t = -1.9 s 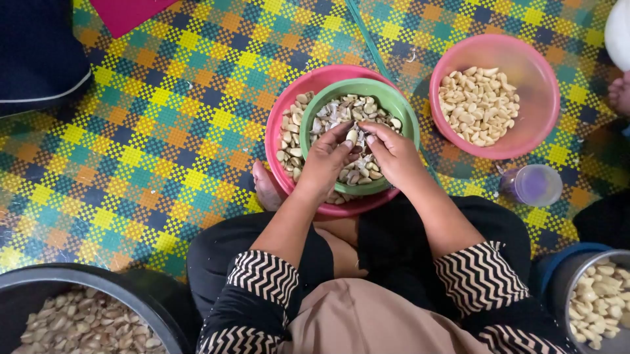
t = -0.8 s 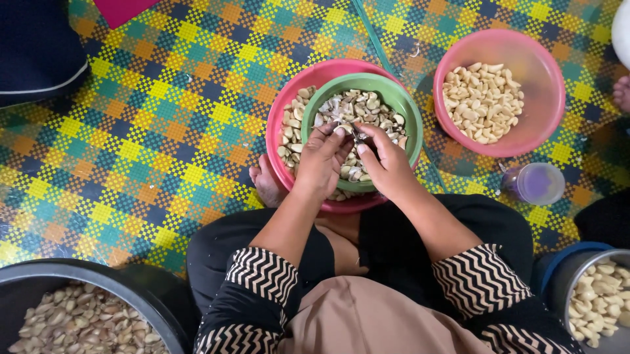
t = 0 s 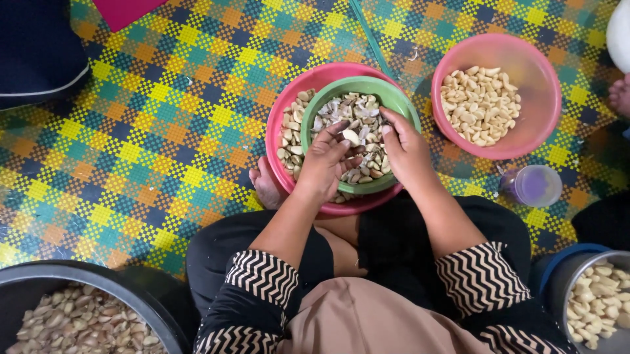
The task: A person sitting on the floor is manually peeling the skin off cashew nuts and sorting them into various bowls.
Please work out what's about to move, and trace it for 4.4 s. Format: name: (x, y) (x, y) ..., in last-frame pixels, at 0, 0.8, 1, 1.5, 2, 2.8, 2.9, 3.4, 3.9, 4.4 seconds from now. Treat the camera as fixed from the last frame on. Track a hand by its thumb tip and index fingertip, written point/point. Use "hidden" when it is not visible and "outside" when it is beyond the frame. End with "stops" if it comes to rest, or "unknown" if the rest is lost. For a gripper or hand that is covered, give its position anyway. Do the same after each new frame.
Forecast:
small peeling knife with red handle: (388, 124) (371, 142) (371, 142) (371, 139) (379, 132) (377, 134) (377, 133) (375, 137) (370, 138) (389, 127)
pale cashew nut: (350, 137) (356, 132) (356, 132) (355, 133) (356, 134) (357, 134) (356, 133) (352, 133) (349, 134) (374, 134)
right hand: (387, 131)/(382, 111) (368, 151)/(364, 128) (368, 147)/(362, 129) (370, 146)/(364, 132) (379, 139)/(372, 122) (381, 136)/(372, 128) (381, 137)/(373, 127) (374, 137)/(366, 127) (364, 142)/(358, 127) (380, 132)/(382, 115)

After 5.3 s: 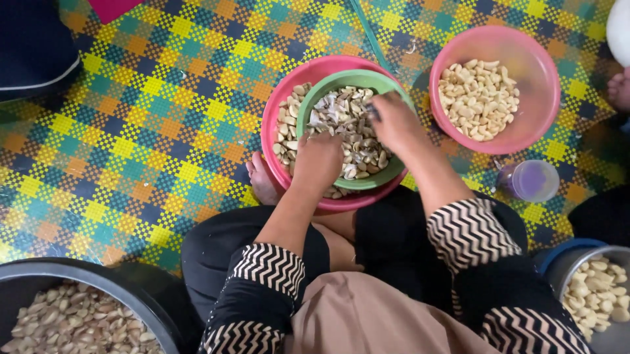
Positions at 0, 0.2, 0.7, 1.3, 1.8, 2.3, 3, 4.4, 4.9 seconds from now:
small peeling knife with red handle: (374, 113) (363, 116) (383, 120) (372, 138) (367, 141) (369, 140) (361, 139) stops
left hand: (338, 148)/(339, 144) (335, 141)/(342, 130) (351, 128)/(352, 114) (346, 128)/(350, 119) (346, 130)/(349, 121) (347, 130)/(351, 122) (344, 127)/(351, 123) (340, 130)/(345, 115) (340, 129)/(344, 115)
right hand: (372, 118)/(371, 104) (361, 127)/(365, 114) (363, 127)/(364, 120) (367, 148)/(361, 124) (364, 147)/(356, 129) (367, 148)/(358, 127) (364, 149)/(355, 133) (362, 150)/(353, 126) (362, 150)/(354, 126)

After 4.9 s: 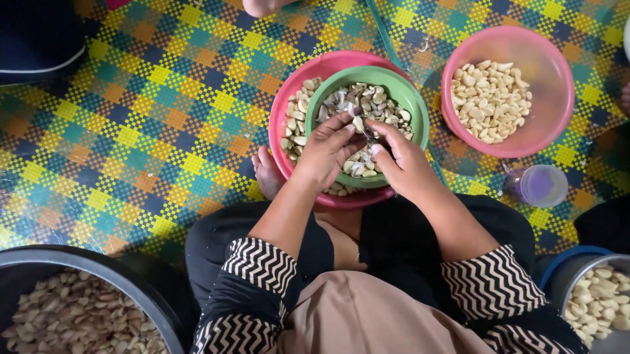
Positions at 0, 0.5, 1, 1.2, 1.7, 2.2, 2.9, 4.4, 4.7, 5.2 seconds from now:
small peeling knife with red handle: (373, 136) (370, 132) (370, 134) (369, 132) (368, 130) (368, 129) (355, 136) (384, 111) (396, 105) (393, 109)
pale cashew nut: (358, 124) (357, 124) (356, 122) (356, 122) (354, 121) (350, 122) (337, 134) (365, 109) (364, 107) (352, 105)
left hand: (351, 127)/(356, 113) (355, 132)/(356, 111) (352, 129)/(353, 108) (352, 129)/(353, 108) (355, 131)/(351, 110) (352, 130)/(346, 111) (338, 139)/(331, 126) (368, 121)/(363, 100) (361, 116)/(361, 99) (346, 111)/(348, 95)
right hand: (373, 150)/(366, 125) (373, 146)/(368, 123) (372, 149)/(367, 122) (373, 148)/(367, 121) (369, 142)/(364, 118) (362, 135)/(356, 117) (351, 142)/(343, 129) (387, 115)/(377, 101) (398, 109)/(388, 94) (388, 117)/(384, 97)

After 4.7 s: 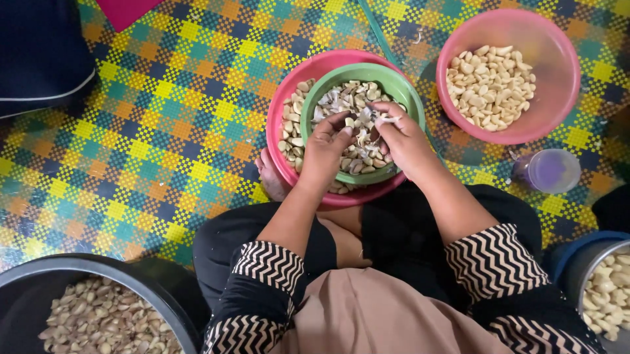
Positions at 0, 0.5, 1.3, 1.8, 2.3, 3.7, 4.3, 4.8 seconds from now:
small peeling knife with red handle: (379, 119) (376, 123) (361, 127) (371, 122) (378, 131) (343, 148) (345, 149) (366, 151)
left hand: (347, 131)/(346, 114) (333, 126)/(334, 111) (345, 130)/(344, 119) (341, 125)/(337, 111) (340, 129)/(338, 119) (288, 117)/(256, 98) (290, 116)/(265, 94) (293, 117)/(270, 97)
right hand: (381, 122)/(371, 108) (371, 131)/(367, 111) (362, 136)/(350, 119) (375, 130)/(365, 115) (363, 143)/(367, 120) (337, 150)/(336, 145) (351, 151)/(343, 143) (345, 152)/(347, 155)

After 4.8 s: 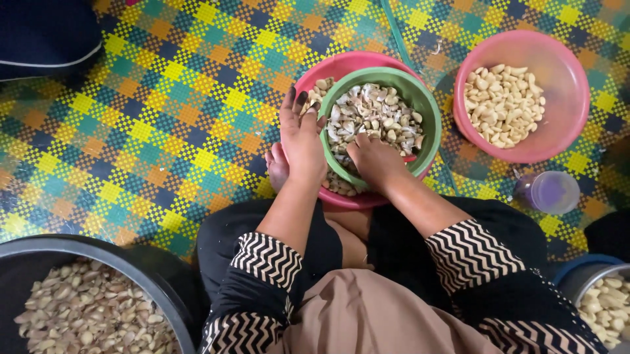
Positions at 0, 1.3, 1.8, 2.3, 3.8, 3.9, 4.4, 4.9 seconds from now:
small peeling knife with red handle: (379, 154) (379, 140) (380, 140) (388, 147) (385, 130) (387, 127) (378, 135) (372, 132)
pale cashew nut: hidden (358, 136) (365, 136) (359, 129) stops
left hand: (312, 113)/(290, 90) (357, 137)/(361, 134) (367, 144)/(368, 132) (356, 134)/(360, 124) (356, 131)/(354, 117) (358, 131)/(355, 119) (362, 133)/(362, 117) (361, 133)/(361, 120)
right hand: (358, 154)/(359, 157) (375, 150)/(376, 130) (379, 145)/(373, 132) (391, 155)/(384, 139) (386, 137)/(379, 120) (387, 135)/(382, 117) (376, 144)/(371, 119) (377, 141)/(368, 120)

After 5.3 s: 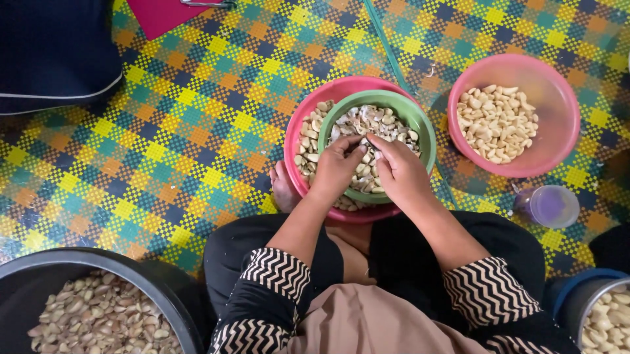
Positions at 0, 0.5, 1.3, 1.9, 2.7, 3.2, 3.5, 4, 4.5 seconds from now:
small peeling knife with red handle: (374, 148) (382, 147) (381, 149) (379, 145) (387, 144) (381, 147) (379, 146) (386, 138) (381, 144)
pale cashew nut: (364, 143) (370, 141) (363, 139) (364, 140) (348, 132) (361, 138) (364, 140) (360, 135) (360, 134)
left hand: (364, 150)/(363, 139) (368, 148)/(369, 139) (364, 147)/(362, 131) (365, 148)/(360, 135) (345, 136)/(344, 121) (362, 146)/(358, 130) (365, 148)/(363, 132) (362, 144)/(355, 128) (355, 141)/(353, 125)
right hand: (379, 159)/(368, 136) (383, 156)/(374, 133) (374, 157)/(370, 134) (381, 152)/(373, 135) (385, 150)/(382, 138) (379, 157)/(374, 137) (379, 153)/(372, 136) (388, 148)/(381, 132) (379, 156)/(375, 136)

